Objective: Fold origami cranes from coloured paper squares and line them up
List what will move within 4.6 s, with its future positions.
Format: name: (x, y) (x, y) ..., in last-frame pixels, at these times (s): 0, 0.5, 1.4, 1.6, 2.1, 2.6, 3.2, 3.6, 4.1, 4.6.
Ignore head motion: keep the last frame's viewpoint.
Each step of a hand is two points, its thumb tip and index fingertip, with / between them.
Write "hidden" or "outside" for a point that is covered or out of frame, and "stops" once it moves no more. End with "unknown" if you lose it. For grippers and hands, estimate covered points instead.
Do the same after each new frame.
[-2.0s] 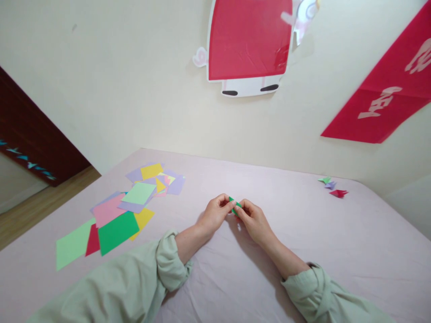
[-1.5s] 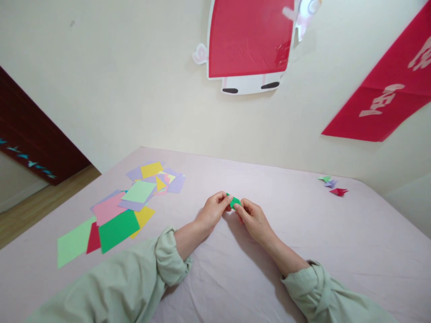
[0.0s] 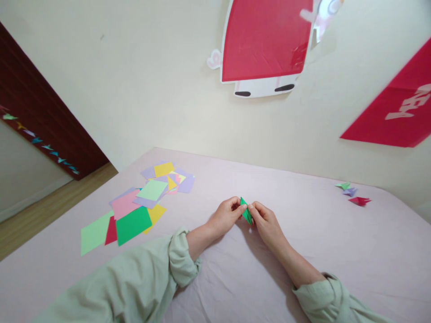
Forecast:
green folded origami paper: (246, 212) (243, 206) (246, 225) (246, 229) (244, 230) (244, 223) stops
left hand: (249, 206)/(242, 212) (245, 200)/(240, 210) (250, 217)/(245, 224) (250, 219)/(246, 223) (244, 219)/(244, 220) (239, 235)/(242, 228) (239, 242)/(240, 231) (237, 248)/(241, 239) (246, 256)/(248, 233) (244, 257)/(248, 232)
right hand: (248, 205)/(252, 219) (241, 212)/(245, 220) (247, 231)/(252, 245) (253, 235)/(257, 247) (250, 237)/(241, 232) (254, 243)/(242, 232) (253, 235)/(243, 228) (253, 227)/(244, 216) (254, 231)/(244, 219) (258, 239)/(247, 227)

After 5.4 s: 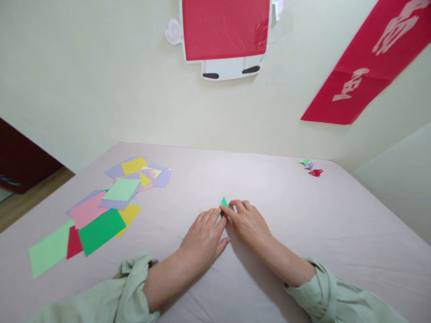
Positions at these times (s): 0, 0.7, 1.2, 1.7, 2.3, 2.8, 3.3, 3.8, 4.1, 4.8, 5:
green folded origami paper: (224, 207) (223, 209) (223, 209) (224, 211) (225, 207) (230, 204) (232, 206) stops
left hand: (227, 237)/(228, 217) (226, 237)/(227, 216) (222, 247)/(226, 225) (218, 216)/(218, 209) (225, 203)/(222, 205) (228, 205)/(224, 203) (230, 207)/(228, 206) stops
right hand: (231, 215)/(222, 205) (235, 213)/(225, 203) (240, 221)/(227, 214) (241, 214)/(231, 209) (238, 210)/(230, 208) (237, 205)/(238, 208) (238, 206)/(235, 209) (233, 211)/(231, 211) (232, 212)/(232, 214) (234, 209)/(237, 213) (234, 209)/(237, 213)

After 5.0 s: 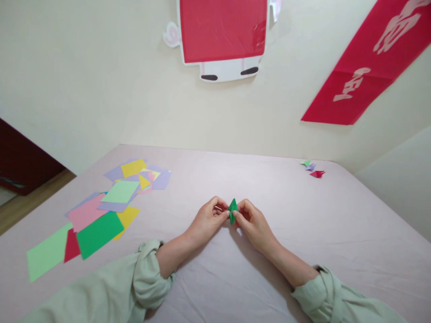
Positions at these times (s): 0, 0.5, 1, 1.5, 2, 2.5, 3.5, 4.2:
green folded origami paper: (233, 211) (233, 211) (232, 208) (232, 211) (231, 212) (228, 206) stops
left hand: (230, 212)/(228, 210) (230, 212)/(225, 212) (234, 215)/(232, 213) (231, 213)/(230, 215) (231, 208)/(227, 214) (225, 206)/(225, 206) (223, 217)/(230, 206) (223, 218)/(229, 208)
right hand: (234, 211)/(237, 216) (234, 211)/(237, 215) (234, 212)/(235, 214) (233, 212)/(234, 211) (234, 208)/(236, 216) (234, 206)/(233, 205) (237, 208)/(229, 201) (235, 208)/(228, 200)

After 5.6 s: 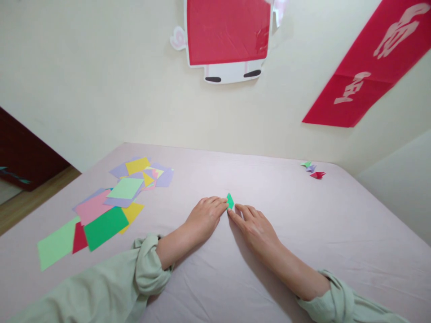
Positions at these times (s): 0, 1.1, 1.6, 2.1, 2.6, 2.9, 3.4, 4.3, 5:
left hand: (222, 213)/(230, 206) (217, 200)/(227, 188) (220, 209)/(233, 202) (216, 217)/(226, 208) (220, 209)/(228, 201) (220, 209)/(228, 201) (218, 216)/(226, 206) (219, 210)/(227, 200) (222, 208)/(228, 201)
right hand: (240, 222)/(230, 211) (239, 225)/(228, 217) (240, 221)/(231, 214) (236, 212)/(230, 207) (232, 221)/(228, 209) (231, 219)/(227, 206) (234, 204)/(226, 195) (239, 206)/(230, 199) (237, 202)/(230, 200)

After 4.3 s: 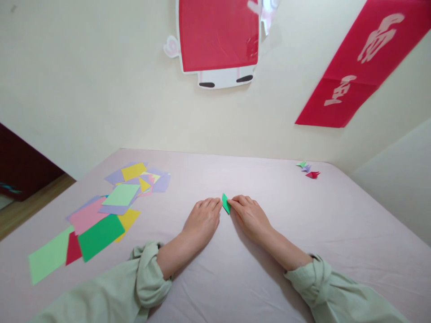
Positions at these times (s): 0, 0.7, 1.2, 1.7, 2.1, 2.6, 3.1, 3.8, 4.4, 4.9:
left hand: (217, 214)/(225, 203) (220, 211)/(225, 204) (222, 206)/(222, 205) (222, 201)/(221, 203) (222, 201)/(220, 202) (219, 200)/(220, 200) (223, 204)/(226, 202) (223, 210)/(227, 205) (223, 210)/(226, 205) (218, 213)/(223, 204)
right hand: (236, 209)/(227, 203) (235, 205)/(227, 203) (234, 203)/(229, 205) (229, 199)/(230, 203) (229, 198)/(230, 202) (228, 197)/(230, 201) (229, 198)/(230, 201) (230, 196)/(230, 199) (233, 208)/(226, 205) (236, 209)/(230, 204)

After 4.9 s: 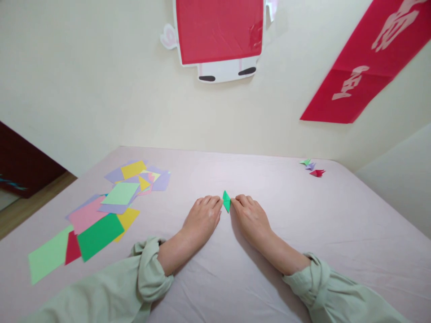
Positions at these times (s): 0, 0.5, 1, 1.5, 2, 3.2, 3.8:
left hand: (218, 212)/(224, 203) (219, 212)/(225, 203) (221, 202)/(226, 194) (222, 203)/(224, 200) (225, 205)/(224, 203) (222, 209)/(227, 204) (223, 208)/(225, 209)

